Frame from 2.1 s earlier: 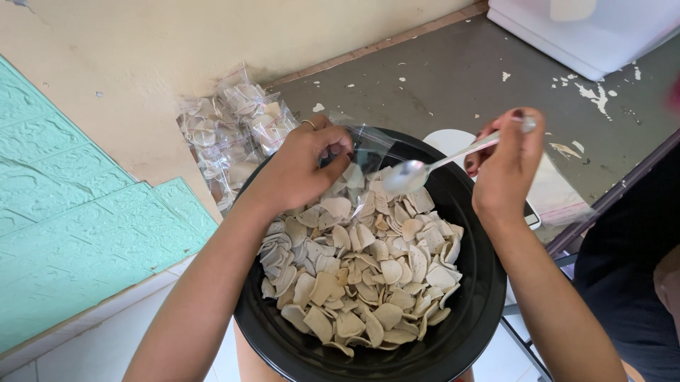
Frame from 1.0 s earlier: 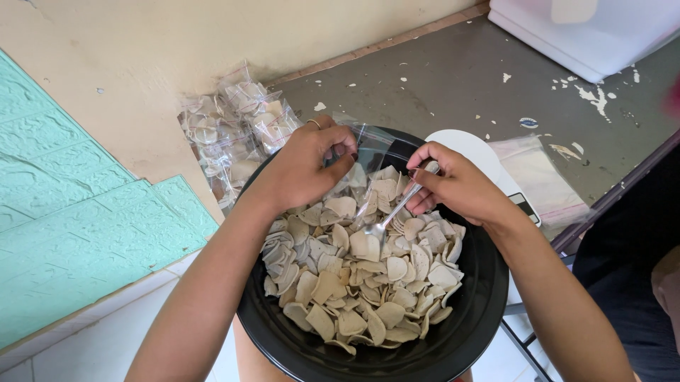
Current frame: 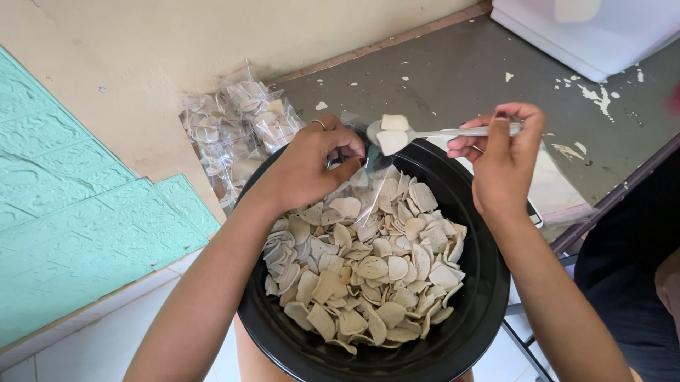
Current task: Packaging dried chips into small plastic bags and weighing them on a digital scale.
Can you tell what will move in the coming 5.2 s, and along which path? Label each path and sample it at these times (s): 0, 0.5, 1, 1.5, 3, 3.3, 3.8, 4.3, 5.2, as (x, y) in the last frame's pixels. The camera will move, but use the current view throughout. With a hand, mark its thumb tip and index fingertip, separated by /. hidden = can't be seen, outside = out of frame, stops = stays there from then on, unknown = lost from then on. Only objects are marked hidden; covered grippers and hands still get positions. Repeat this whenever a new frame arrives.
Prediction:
metal spoon: (441, 133) (465, 126) (447, 147) (450, 165) (442, 179) (445, 167) (427, 179) (398, 198) (410, 185)
small clear plastic bag of chips: (359, 180) (358, 166) (357, 156) (358, 156) (357, 155) (357, 153) (348, 147) (350, 154) (346, 155)
left hand: (361, 162)/(362, 159) (357, 156)/(362, 153) (353, 151)/(356, 147) (352, 151)/(355, 147) (355, 152)/(356, 149) (353, 150)/(354, 146) (348, 144)/(349, 141) (350, 148)/(350, 145) (349, 152)/(349, 151)
right hand: (502, 120)/(504, 108) (533, 116)/(533, 113) (500, 114)/(478, 125) (489, 116)/(470, 138) (470, 123)/(457, 142) (481, 120)/(467, 135) (461, 130)/(448, 143) (414, 164)/(405, 166) (441, 142)/(439, 137)

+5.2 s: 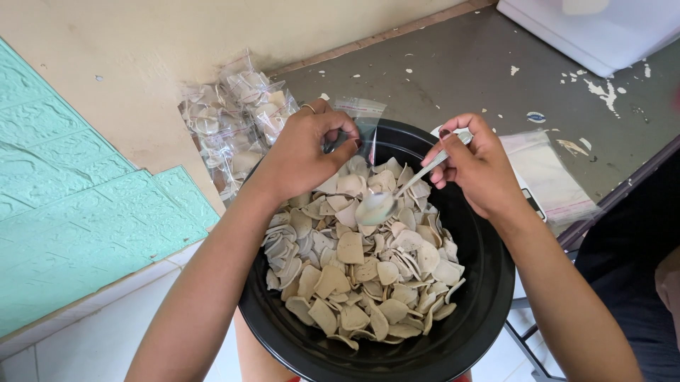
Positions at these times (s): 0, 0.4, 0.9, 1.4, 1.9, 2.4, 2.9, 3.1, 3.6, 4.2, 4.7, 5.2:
metal spoon: (414, 178) (408, 162) (399, 184) (409, 184) (403, 196) (394, 198) (382, 223) (380, 228) (385, 211) (438, 157) (445, 144) (467, 134)
small clear plastic bag of chips: (351, 146) (345, 136) (350, 139) (351, 139) (353, 139) (353, 140) (354, 140) (355, 140) (354, 142) (351, 153) (356, 191) (357, 171)
left hand: (354, 143)/(354, 143) (345, 134)/(346, 132) (345, 132)/(346, 131) (347, 134)/(348, 134) (348, 134)/(349, 134) (348, 134)/(349, 134) (350, 135)/(349, 133) (350, 136)/(350, 134) (351, 137)/(352, 135) (353, 142)/(356, 142) (368, 183)/(373, 179) (360, 159)/(370, 156)
right hand: (447, 134)/(445, 130) (441, 130)/(425, 144) (426, 145)/(410, 163) (431, 138)/(421, 159) (425, 147)/(417, 168) (415, 158)/(405, 178) (405, 189)/(389, 194) (405, 197)/(387, 196) (417, 175)/(403, 167) (493, 115)/(496, 106) (511, 111)/(500, 108) (549, 118)/(532, 120)

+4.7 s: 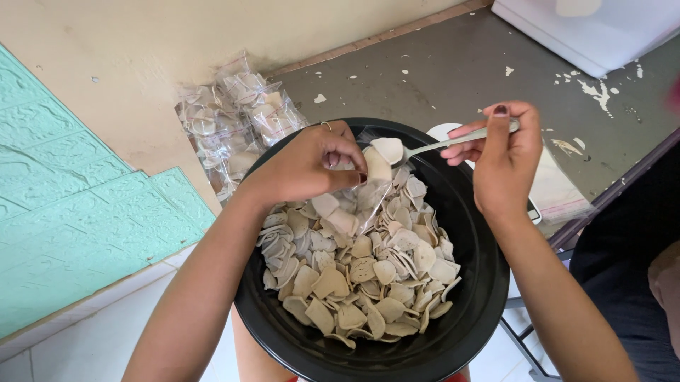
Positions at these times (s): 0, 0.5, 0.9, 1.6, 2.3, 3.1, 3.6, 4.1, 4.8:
metal spoon: (441, 144) (462, 134) (425, 169) (436, 178) (416, 214) (422, 184) (437, 130) (458, 149) (404, 208)
small clear plastic bag of chips: (353, 191) (354, 172) (347, 143) (347, 144) (347, 144) (354, 166) (355, 181) (353, 168) (353, 159)
left hand: (365, 183)/(370, 179) (357, 160)/(367, 156) (350, 140)/(353, 136) (350, 139)/(352, 137) (349, 140)/(352, 138) (359, 163)/(362, 159) (360, 179)/(368, 173) (360, 165)/(367, 164) (355, 160)/(358, 156)
right hand: (506, 111)/(495, 109) (542, 118)/(525, 120) (469, 124)/(458, 120) (462, 117)/(442, 145) (411, 158)/(408, 188) (456, 119)/(439, 147) (508, 104)/(482, 118) (537, 107)/(501, 127) (422, 153)/(410, 178)

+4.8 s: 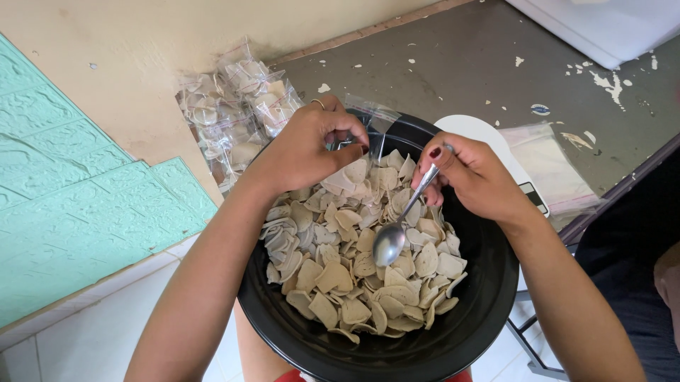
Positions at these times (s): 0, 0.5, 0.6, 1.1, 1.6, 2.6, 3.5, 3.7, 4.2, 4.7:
metal spoon: (412, 201) (408, 221) (412, 227) (417, 228) (420, 207) (437, 126) (437, 129) (481, 132) (424, 169) (466, 143)
small clear plastic bag of chips: (360, 150) (361, 150) (361, 150) (361, 151) (361, 152) (364, 169) (367, 163) (357, 153) stops
left hand: (363, 150)/(366, 146) (363, 151)/(365, 147) (363, 151)/(366, 147) (363, 152)/(366, 148) (363, 155)/(364, 149) (370, 166)/(377, 160) (370, 167)/(377, 159) (365, 154)/(372, 151) (363, 149)/(365, 144) (362, 149)/(363, 144)
right hand: (433, 144)/(419, 170) (417, 168)/(409, 198) (414, 177)/(411, 204) (413, 171)/(412, 200) (434, 139)/(424, 165) (505, 103)/(475, 117) (500, 114)/(468, 121) (576, 113)/(537, 118) (456, 128)/(436, 145) (517, 100)/(493, 115)

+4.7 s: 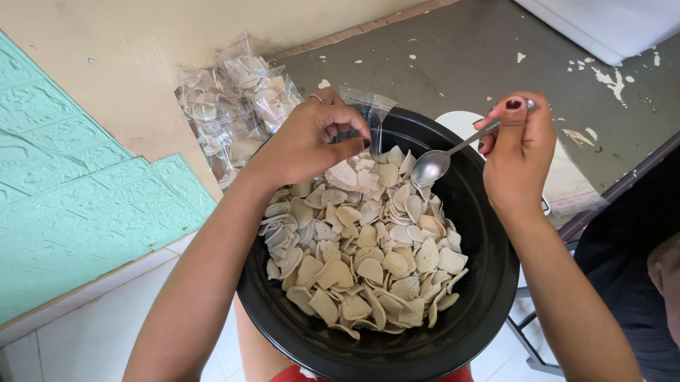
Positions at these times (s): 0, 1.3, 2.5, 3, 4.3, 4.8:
metal spoon: (470, 140) (440, 170) (464, 124) (447, 116) (497, 143) (475, 193)
small clear plastic bag of chips: (360, 145) (360, 148) (362, 165) (363, 168) (372, 137) (397, 159)
left hand: (365, 146)/(366, 141) (365, 149)/(365, 142) (373, 163)/(377, 156) (376, 166)/(382, 160) (374, 149)/(381, 144) (403, 158)/(413, 140)
right hand: (522, 97)/(497, 111) (462, 116)/(447, 138) (537, 89)/(512, 106) (500, 108)/(498, 110) (580, 107)/(531, 118) (428, 156)/(425, 143)

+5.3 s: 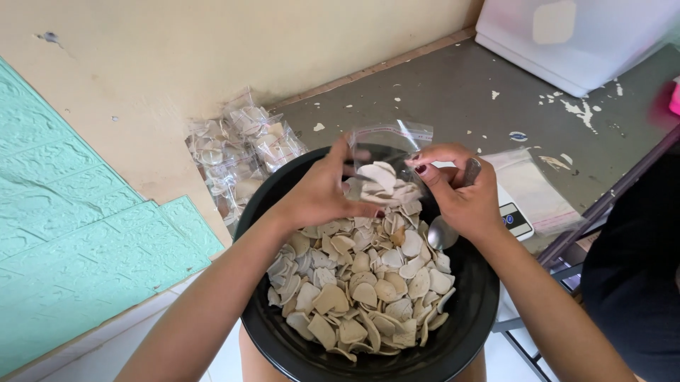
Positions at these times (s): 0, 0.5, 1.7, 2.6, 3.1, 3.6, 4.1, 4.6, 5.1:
metal spoon: (455, 204) (459, 185) (381, 203) (320, 230) (339, 225) (443, 168) (446, 128) (472, 113) hidden
small clear plastic bag of chips: (387, 167) (358, 134) (334, 119) (328, 111) (331, 110) (352, 150) (352, 165) (347, 150) (350, 143)
left hand: (385, 216)/(359, 131) (369, 182)/(360, 141) (355, 161)/(334, 124) (345, 151)/(329, 117) (348, 154)/(330, 118) (352, 202)/(351, 145) (346, 219)/(360, 170) (356, 193)/(353, 151) (354, 201)/(357, 140)
right hand: (422, 159)/(416, 156) (513, 137)/(481, 149) (410, 159)/(396, 180) (343, 210)/(341, 220) (370, 193)/(358, 205) (511, 132)/(490, 142) (503, 108)/(487, 114) (532, 101)/(514, 101) (399, 159)/(401, 126)

